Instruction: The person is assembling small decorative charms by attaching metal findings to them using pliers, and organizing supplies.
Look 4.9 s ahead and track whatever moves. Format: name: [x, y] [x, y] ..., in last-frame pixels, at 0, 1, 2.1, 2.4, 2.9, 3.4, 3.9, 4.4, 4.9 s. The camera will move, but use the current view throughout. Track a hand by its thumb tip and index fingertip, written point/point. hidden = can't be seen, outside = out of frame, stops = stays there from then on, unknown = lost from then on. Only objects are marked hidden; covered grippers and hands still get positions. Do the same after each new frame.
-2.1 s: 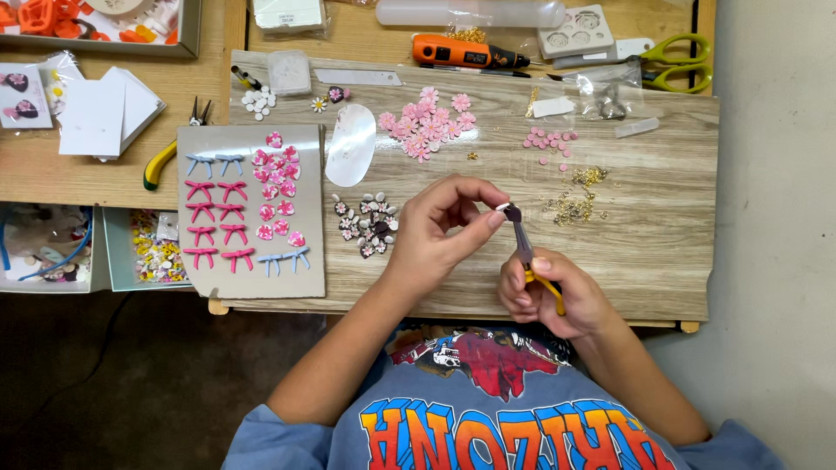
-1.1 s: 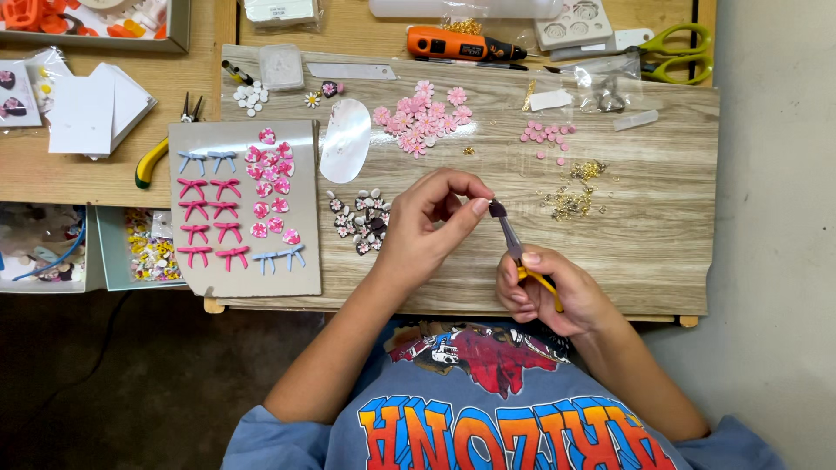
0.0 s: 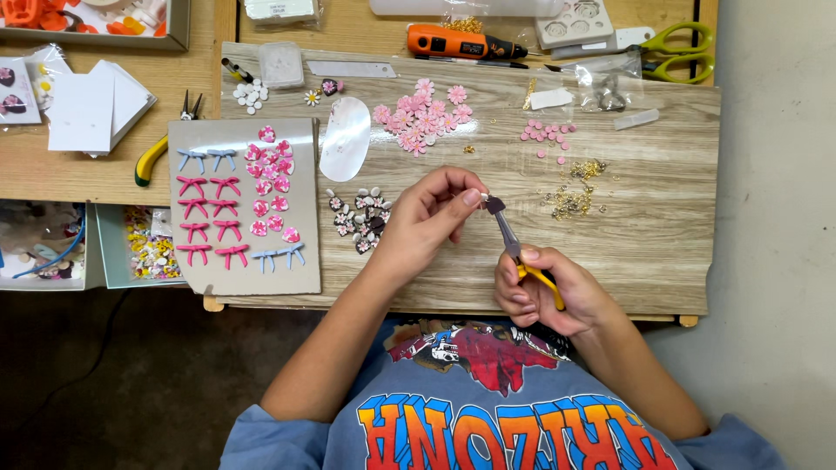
yellow-handled flat-nose pliers: [522, 265] [518, 257] [544, 270] [540, 271] [533, 273] [551, 277] [532, 288] [532, 290] [529, 278]
dark flower charm with white disc: [492, 202] [488, 201] [491, 259] [493, 256] [496, 243] [494, 270] [508, 260] [510, 243] [499, 240]
left hand: [475, 194]/[481, 191] [488, 207]/[486, 190] [486, 251]/[490, 243] [484, 239]/[486, 240] [482, 233]/[485, 229] [489, 267]/[491, 253] [492, 250]/[497, 242] [491, 233]/[492, 230] [487, 240]/[484, 229]
right hand: [523, 252]/[507, 275] [518, 254]/[501, 266] [533, 276]/[535, 291] [535, 279]/[527, 293] [538, 276]/[520, 294] [535, 285]/[532, 268] [537, 291]/[515, 308] [541, 281]/[527, 315] [533, 280]/[513, 293]

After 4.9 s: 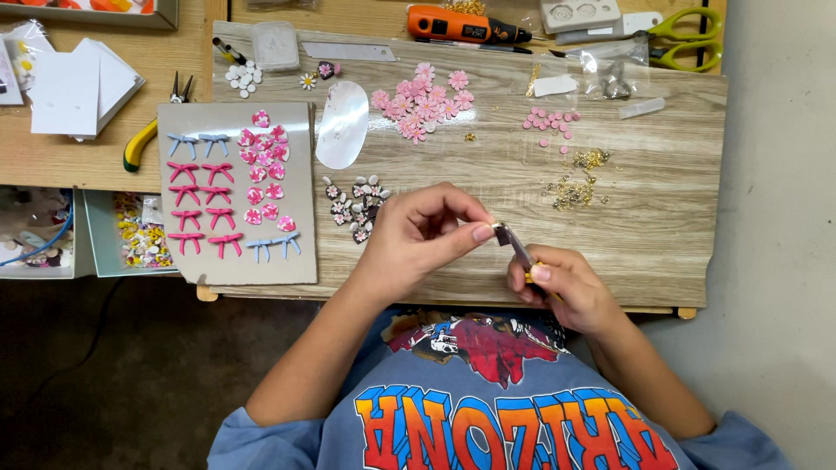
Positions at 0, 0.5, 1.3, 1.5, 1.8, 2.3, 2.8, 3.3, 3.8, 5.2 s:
yellow-handled flat-nose pliers: [529, 270] [553, 277] [542, 284] [540, 283] [534, 272] [537, 283] [537, 267] [535, 263] [530, 278] [529, 222]
dark flower charm with white disc: [500, 232] [503, 276] [503, 281] [501, 269] [494, 247] [467, 290] [467, 269] [474, 253] [490, 256] [495, 223]
left hand: [489, 232]/[486, 220] [497, 276]/[498, 253] [492, 279]/[489, 270] [485, 265]/[487, 259] [488, 243]/[490, 233] [456, 284]/[461, 277] [463, 264]/[469, 261] [472, 249]/[474, 242] [482, 240]/[486, 232] [487, 214]/[489, 211]
right hand: [533, 273]/[512, 286] [538, 285]/[529, 270] [535, 293]/[521, 303] [539, 293]/[522, 308] [525, 278]/[512, 288] [523, 291]/[531, 303] [525, 278]/[531, 290] [524, 270]/[522, 283] [532, 279]/[517, 297] [501, 221]/[504, 217]

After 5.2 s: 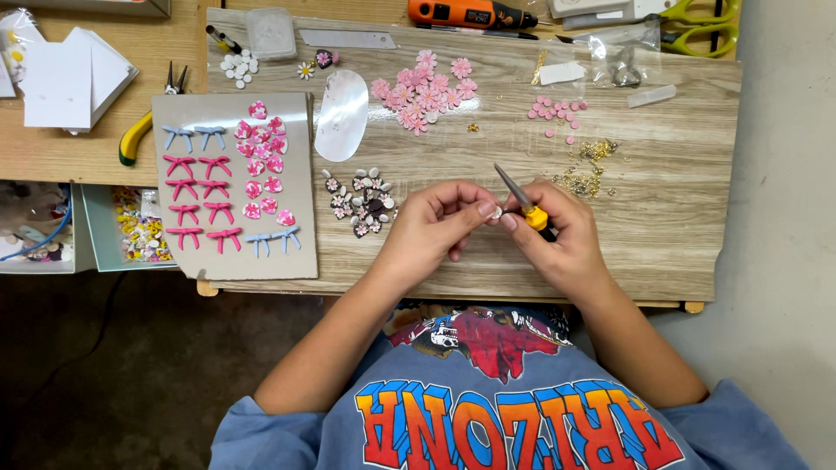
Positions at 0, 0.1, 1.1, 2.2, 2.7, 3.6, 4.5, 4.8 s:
yellow-handled flat-nose pliers: [533, 214] [533, 216] [540, 218] [550, 225] [553, 238] [554, 241] [551, 243] [548, 234]
dark flower charm with white disc: [498, 215] [498, 217] [500, 221] [509, 222] stops
left hand: [489, 206]/[492, 203] [488, 208]/[490, 206] [493, 211]/[496, 210] [499, 227]/[498, 213] [507, 233]/[507, 215] [505, 233]/[507, 220] [503, 224]/[506, 218] [501, 224]/[500, 220]
right hand: [504, 214]/[507, 209] [504, 215]/[507, 210] [513, 222]/[511, 217] [516, 225]/[519, 218] [516, 230]/[523, 216] [522, 227]/[528, 222] stops

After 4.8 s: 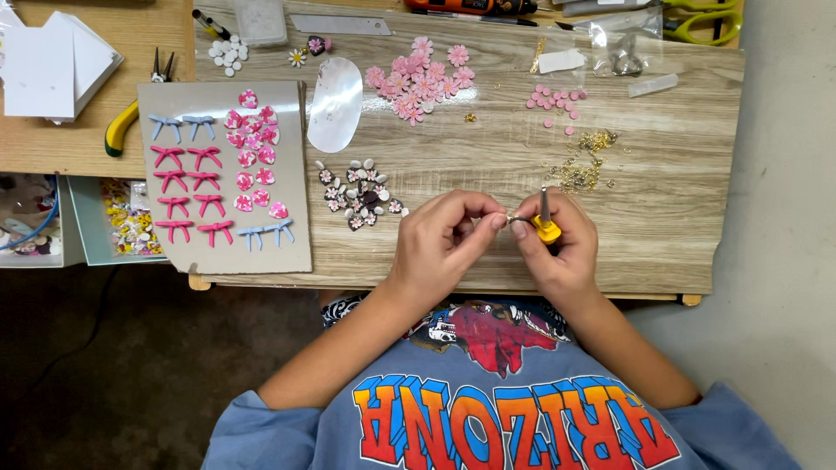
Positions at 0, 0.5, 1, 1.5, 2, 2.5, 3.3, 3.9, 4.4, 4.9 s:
yellow-handled flat-nose pliers: [546, 227] [538, 212] [553, 224] [550, 225] [554, 235] stops
dark flower charm with white disc: [509, 219] [502, 219] [477, 216] [475, 219] [486, 227] [486, 233] [496, 218] [492, 213] stops
left hand: [499, 216]/[498, 212] [491, 208]/[494, 211] [468, 202]/[466, 208] [467, 202]/[465, 212] [476, 234]/[473, 215] [476, 241]/[476, 222] [481, 228]/[479, 219] [479, 221]/[476, 218] [486, 228]/[484, 194] [483, 215]/[482, 196]
right hand: [517, 221]/[520, 216] [511, 221]/[511, 202] [534, 227]/[543, 188] [532, 226]/[539, 196] [535, 224]/[537, 215] [532, 230]/[533, 222] stops

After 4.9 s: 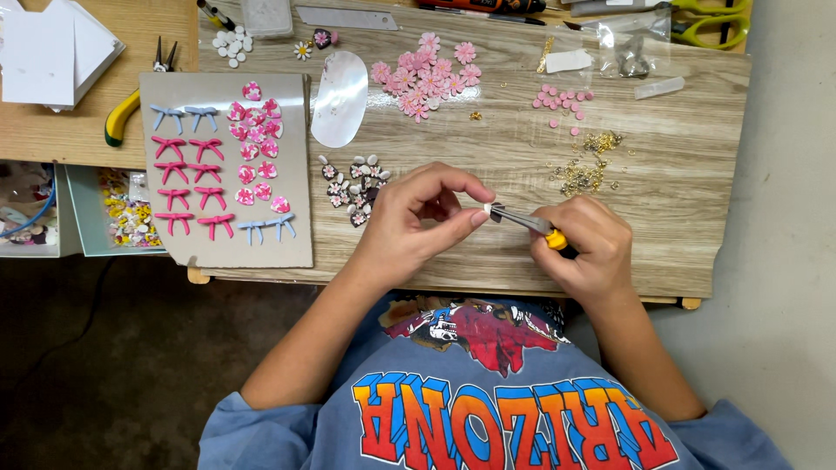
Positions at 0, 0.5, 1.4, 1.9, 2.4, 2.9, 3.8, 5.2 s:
yellow-handled flat-nose pliers: [551, 234] [554, 227] [533, 212] [526, 219] [537, 213] [551, 211] [576, 216] [570, 216]
dark flower charm with white disc: [494, 211] [476, 201] [496, 208] [494, 221] [504, 212] [489, 202] [465, 184] [401, 178]
left hand: [487, 213]/[487, 194] [478, 198]/[476, 183] [468, 178]/[490, 173] [494, 201]/[494, 204] [492, 208]/[502, 194] [480, 194]/[491, 188] [457, 172]/[465, 170] [391, 160]/[400, 160]
right hand: [532, 229]/[530, 219] [531, 228]/[531, 210] [500, 213]/[504, 206] [494, 226]/[500, 219] [506, 214]/[510, 210] [516, 218]/[517, 211] [549, 221]/[542, 210] [543, 222]/[537, 210]

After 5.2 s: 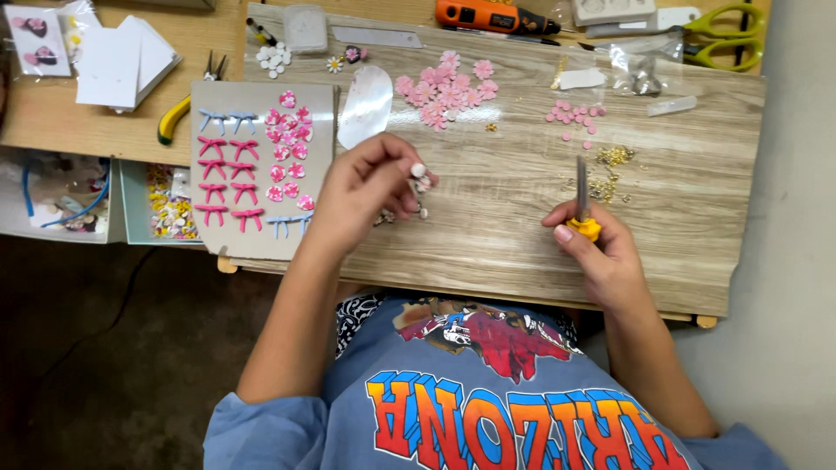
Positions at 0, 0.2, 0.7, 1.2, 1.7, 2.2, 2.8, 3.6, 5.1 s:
yellow-handled flat-nose pliers: [583, 225] [576, 221] [523, 208] [523, 209] [527, 212] [530, 219] [537, 223] stops
dark flower charm with white disc: [419, 179] [366, 173] hidden hidden hidden hidden hidden hidden hidden
second dark flower charm with white disc: hidden hidden hidden hidden hidden [426, 182] [465, 183] [475, 191] [511, 226]
left hand: [411, 161]/[420, 163] [355, 159]/[367, 163] [360, 195]/[368, 173] [384, 196]/[387, 186] [403, 204]/[400, 198] [424, 174]/[435, 170] [455, 169]/[474, 163] [467, 174]/[486, 177] [502, 210]/[515, 203]
right hand: [556, 229]/[550, 217] [548, 228]/[543, 216] [498, 216]/[493, 204] [495, 221]/[492, 208] [500, 223]/[497, 210] [502, 228]/[497, 213] [510, 231]/[506, 218] [515, 233]/[510, 220] [507, 228]/[510, 212]

